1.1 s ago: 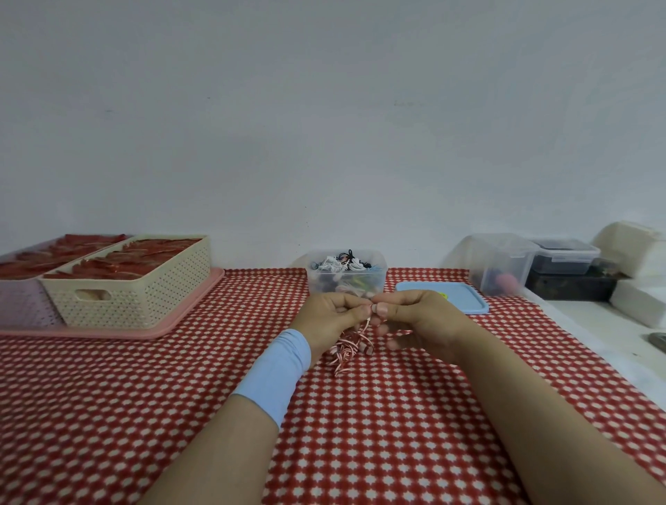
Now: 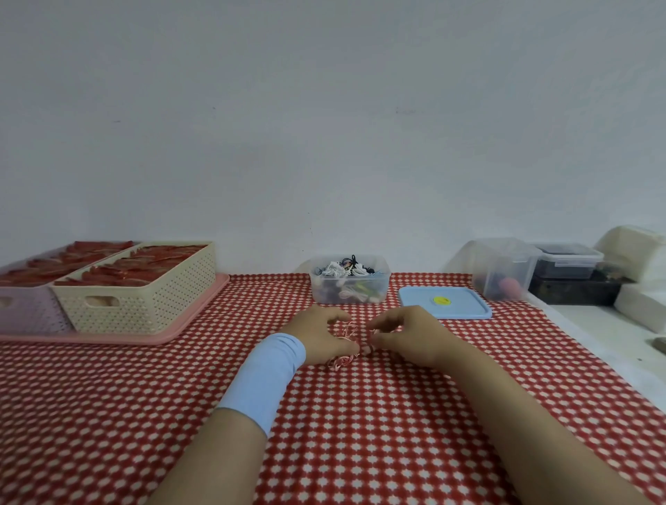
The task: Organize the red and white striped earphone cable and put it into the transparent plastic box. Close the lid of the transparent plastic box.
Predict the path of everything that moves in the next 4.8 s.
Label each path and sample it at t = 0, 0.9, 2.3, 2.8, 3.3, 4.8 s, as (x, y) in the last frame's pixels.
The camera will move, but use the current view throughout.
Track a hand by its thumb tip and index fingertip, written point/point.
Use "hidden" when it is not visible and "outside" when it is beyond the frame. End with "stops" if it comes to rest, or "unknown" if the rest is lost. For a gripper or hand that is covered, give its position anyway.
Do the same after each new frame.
red and white striped earphone cable: (349, 347) (354, 236) (356, 258) hidden hidden hidden
light blue plastic lid with yellow sticker: (443, 302) (443, 302) (434, 284) (387, 231) (375, 235) (347, 266)
left hand: (361, 346)/(351, 318) (351, 238)/(353, 225) (430, 300)/(438, 290) (376, 219)/(383, 219) (371, 253)/(368, 260) (315, 266)/(314, 268)
right hand: (370, 337)/(368, 328) (366, 237)/(368, 234) (431, 289)/(430, 290) (406, 232)/(398, 230) (392, 223)/(389, 227) (372, 263)/(364, 259)

